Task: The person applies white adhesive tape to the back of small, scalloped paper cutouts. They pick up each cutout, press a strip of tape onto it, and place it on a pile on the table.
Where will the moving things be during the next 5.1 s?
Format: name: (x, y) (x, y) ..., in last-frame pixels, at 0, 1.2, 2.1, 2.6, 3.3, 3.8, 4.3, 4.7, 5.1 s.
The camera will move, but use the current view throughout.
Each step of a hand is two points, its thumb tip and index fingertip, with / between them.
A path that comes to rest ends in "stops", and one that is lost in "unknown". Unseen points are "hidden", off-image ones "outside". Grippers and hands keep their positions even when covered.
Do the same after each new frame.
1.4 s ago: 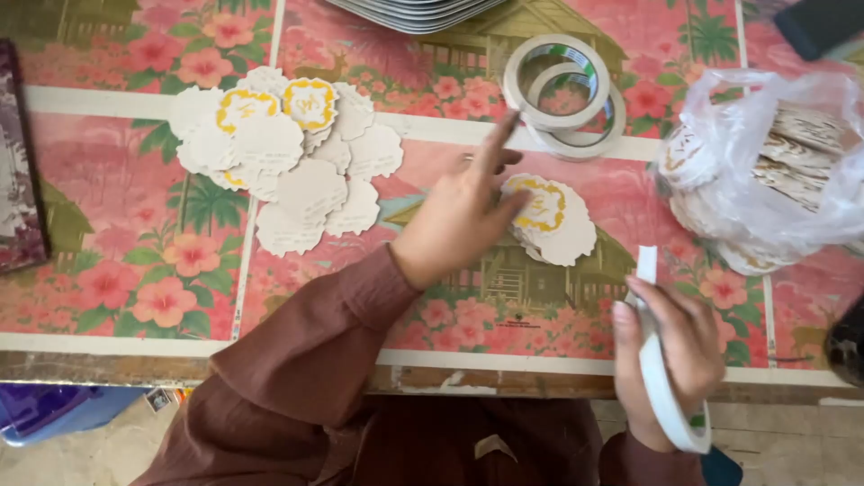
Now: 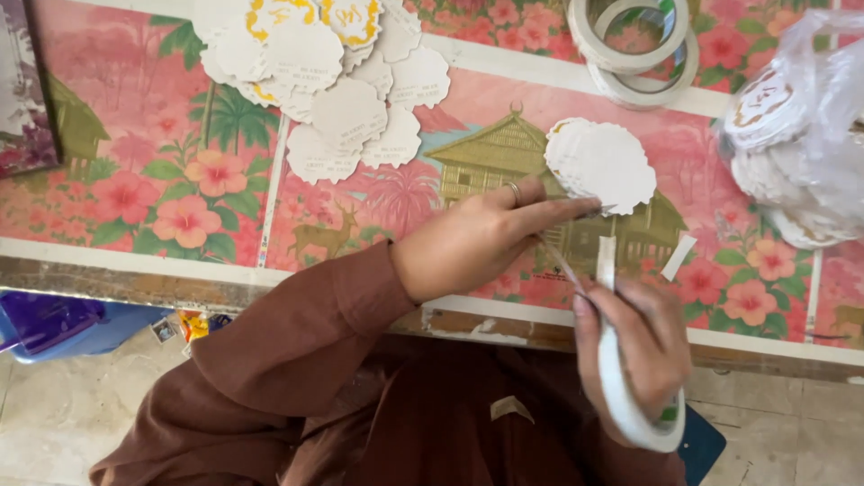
white tape roll: (637, 378) (626, 369) (603, 384) (687, 392) (674, 374) (664, 361) (675, 368) (703, 369) (706, 368)
small metal blade: hidden (529, 243) (521, 275) (529, 336) hidden hidden hidden (691, 161) (635, 125)
scalloped paper cutout: (562, 263) (505, 271) (515, 271) (507, 313) hidden hidden hidden outside outside
scalloped paper cutout: (614, 169) (614, 169) (614, 169) (614, 169) (614, 169) (614, 169) (614, 169) (599, 154) (608, 133)
left hand: (537, 233)/(594, 198) (485, 272)/(511, 233) (495, 307)/(520, 273) (499, 346)/(534, 321) unknown
right hand: (581, 296)/(590, 284) (540, 310)/(533, 285) (547, 292)/(550, 292) (650, 316)/(676, 298) unknown

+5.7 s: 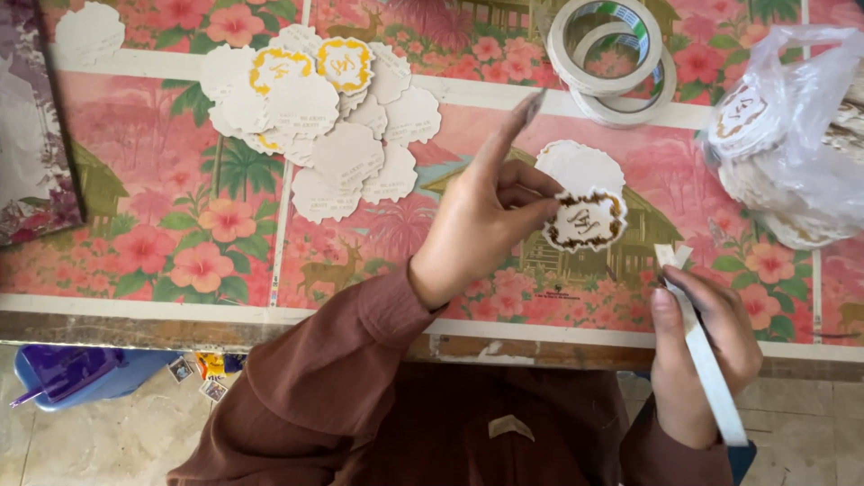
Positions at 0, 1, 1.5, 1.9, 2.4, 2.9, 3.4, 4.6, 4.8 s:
white tape roll: (711, 371) (684, 372) (653, 325) (647, 341) (629, 414) (739, 340) (747, 349) (695, 345) (692, 341)
small metal blade: (535, 104) (544, 270) (559, 296) (552, 287) (545, 286) (499, 149) (653, 159) (554, 120) (567, 112)
scalloped paper cutout: (585, 220) (510, 272) (519, 273) (521, 272) (521, 276) (464, 237) hidden (450, 244) (450, 244)
left hand: (552, 209)/(534, 96) (492, 301)/(524, 268) (502, 310)/(537, 286) (511, 319)/(546, 287) (535, 334)/(548, 283) (459, 207)/(485, 156) (598, 202)/(651, 152) (518, 186)/(548, 108) (509, 171)/(564, 99)
right hand: (663, 287)/(672, 273) (587, 309)/(588, 275) (556, 296)/(530, 263) (570, 275)/(560, 270) (554, 370)/(547, 353) (691, 265)/(710, 245) (686, 267)/(693, 248) (626, 265)/(636, 246) (625, 263)/(631, 244)

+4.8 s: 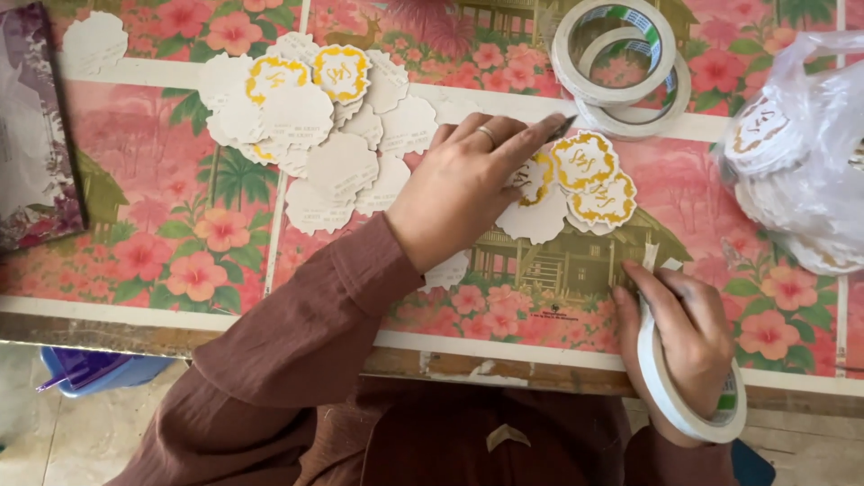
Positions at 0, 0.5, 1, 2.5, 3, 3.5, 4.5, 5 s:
white tape roll: (690, 371) (691, 375) (730, 423) (639, 449) outside outside (727, 429) (726, 404)
small metal blade: (564, 126) (535, 72) hidden (526, 355) (551, 352) (426, 210) (437, 103) (445, 28)
scalloped paper cutout: (532, 175) (530, 188) (549, 304) (509, 332) (513, 338) (361, 207) (340, 161) (340, 161)
scalloped paper cutout: (536, 215) (536, 215) (536, 215) (536, 215) (536, 215) (536, 215) (539, 193) (508, 164)
left hand: (505, 184)/(560, 113) (520, 167)/(528, 65) (533, 295)/(543, 189) (521, 397)/(524, 349) (545, 404)/(550, 344) (417, 268)/(412, 220) (502, 200)/(580, 173) (489, 141)/(427, 27)
right hand: (623, 284)/(630, 265) (622, 286)/(631, 268) (694, 324)/(722, 302) (567, 345)/(571, 343) outside/(526, 468) outside (660, 417)/(625, 414) (712, 368)/(682, 331)

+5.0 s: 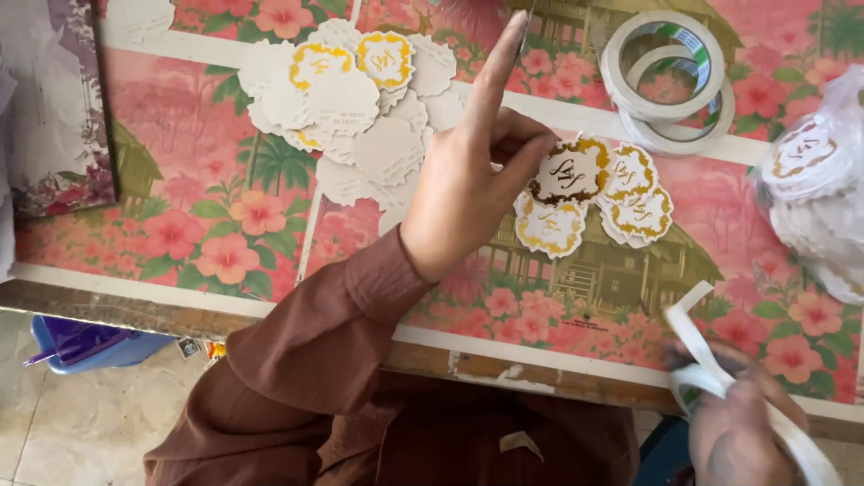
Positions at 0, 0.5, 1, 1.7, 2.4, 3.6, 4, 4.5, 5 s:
white tape roll: (749, 421) (720, 404) (661, 448) (661, 422) (575, 473) (675, 438) (682, 454) (752, 413) (729, 418)
small metal blade: (524, 30) (550, 156) (570, 259) (554, 331) (569, 337) (594, 135) (593, 146) (592, 156) (565, 212)
scalloped paper cutout: (570, 169) (638, 285) (547, 321) (543, 315) (545, 317) hidden hidden hidden hidden
scalloped paper cutout: (551, 225) (551, 225) (551, 225) (551, 225) (551, 225) hidden (601, 283) (729, 273) (777, 316)
left hand: (547, 145)/(509, 27) (602, 275)/(602, 153) (512, 301)/(553, 252) (508, 361)/(543, 325) (537, 368)/(572, 330) (492, 177)/(553, 146) (574, 268)/(609, 181) (535, 228)/(584, 151) (464, 145)/(525, 45)
right hand: (739, 385)/(705, 347) (641, 307)/(696, 299) (584, 376)/(586, 358) (565, 345)/(559, 348) (570, 477)/(562, 474) (624, 340)/(625, 337) (635, 383)/(651, 370) (686, 303)/(702, 298) (686, 318)/(691, 312)

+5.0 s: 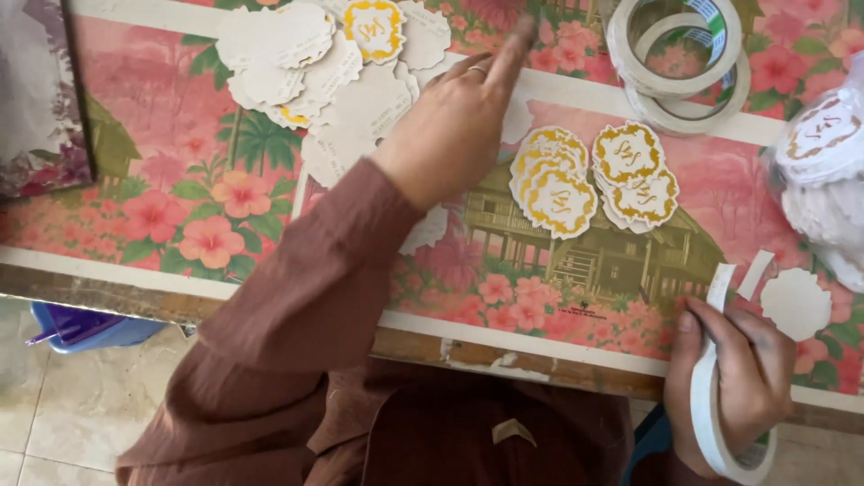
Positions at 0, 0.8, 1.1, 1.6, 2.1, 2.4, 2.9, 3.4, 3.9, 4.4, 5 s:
white tape roll: (732, 412) (722, 417) (719, 426) (747, 448) (677, 439) (652, 440) (642, 435) outside (687, 431) (681, 430) (655, 428)
small metal blade: (567, 197) (510, 310) (513, 306) (546, 237) (553, 271) (562, 282) (548, 323) (567, 331) (389, 137) (461, 187) (548, 248)
scalloped paper cutout: (512, 119) (480, 279) (486, 276) (528, 319) (510, 291) (524, 289) (550, 299) (543, 303) (394, 164) hidden hidden
scalloped paper cutout: (560, 203) (560, 203) (560, 203) (560, 203) (560, 203) (560, 203) (560, 203) (560, 203) (560, 203) (572, 209) (552, 302)
left hand: (462, 124)/(528, 13) (449, 319)/(496, 294) (467, 304)/(502, 290) (502, 286)/(528, 232) (510, 310)/(536, 266) (512, 309)/(549, 276) (548, 387)/(547, 313) (528, 357)/(570, 326) (407, 209)/(375, 150) (548, 196)/(632, 174) (533, 329)/(535, 238)
right hand: (691, 308)/(697, 301) (684, 317)/(687, 307) (671, 353)/(691, 327) (649, 353)/(668, 323) (590, 347)/(597, 313) (580, 330)/(580, 304) (577, 324)/(576, 306) (569, 454)/(573, 446) (654, 340)/(668, 327) (639, 324)/(646, 318) (574, 345)/(593, 313)

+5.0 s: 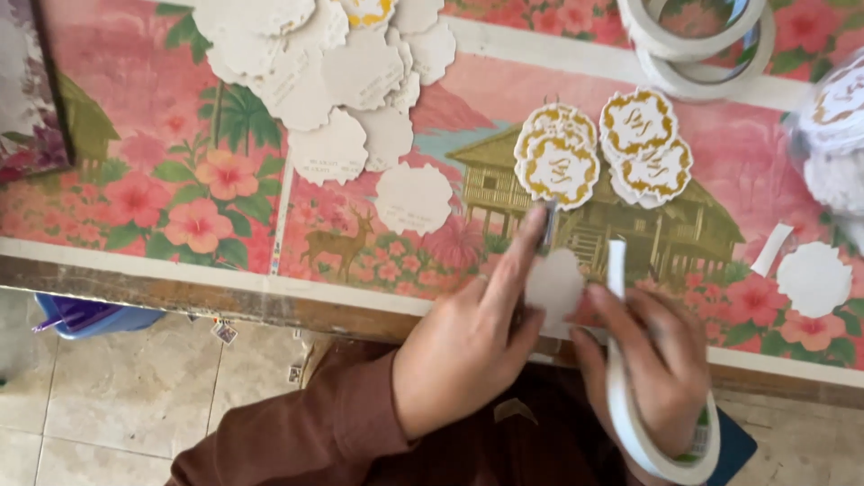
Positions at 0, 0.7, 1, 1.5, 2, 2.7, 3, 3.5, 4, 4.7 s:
white tape roll: (661, 412) (708, 437) (699, 403) (674, 447) (688, 366) (702, 323) (707, 396) (718, 403) (683, 365) (653, 424)
small metal blade: (549, 225) (576, 295) (588, 350) (566, 306) (529, 266) (466, 198) (497, 221) (554, 263) (544, 329) (542, 297)
scalloped paper cutout: (553, 283) (549, 291) (555, 296) (555, 291) (441, 204) hidden hidden hidden hidden hidden
scalloped paper cutout: hidden hidden hidden hidden hidden (615, 182) (573, 282) (516, 314) (525, 284) (520, 284)
left hand: (533, 311)/(536, 215) (528, 322)/(564, 288) (538, 349)/(579, 343) (553, 349)/(572, 299) (481, 285)/(456, 208) (468, 261)/(443, 193) (549, 283)/(529, 163) (493, 293)/(518, 257) (495, 343)/(532, 319) (531, 346)/(550, 292)
right hand: (577, 327)/(597, 294) (599, 344)/(605, 302) (590, 318)/(583, 283) (602, 347)/(610, 338) (595, 254)/(610, 235) (657, 200)/(663, 196) (614, 310)/(624, 296) (617, 330)/(631, 289) (561, 303)/(554, 261) (571, 332)/(580, 335)

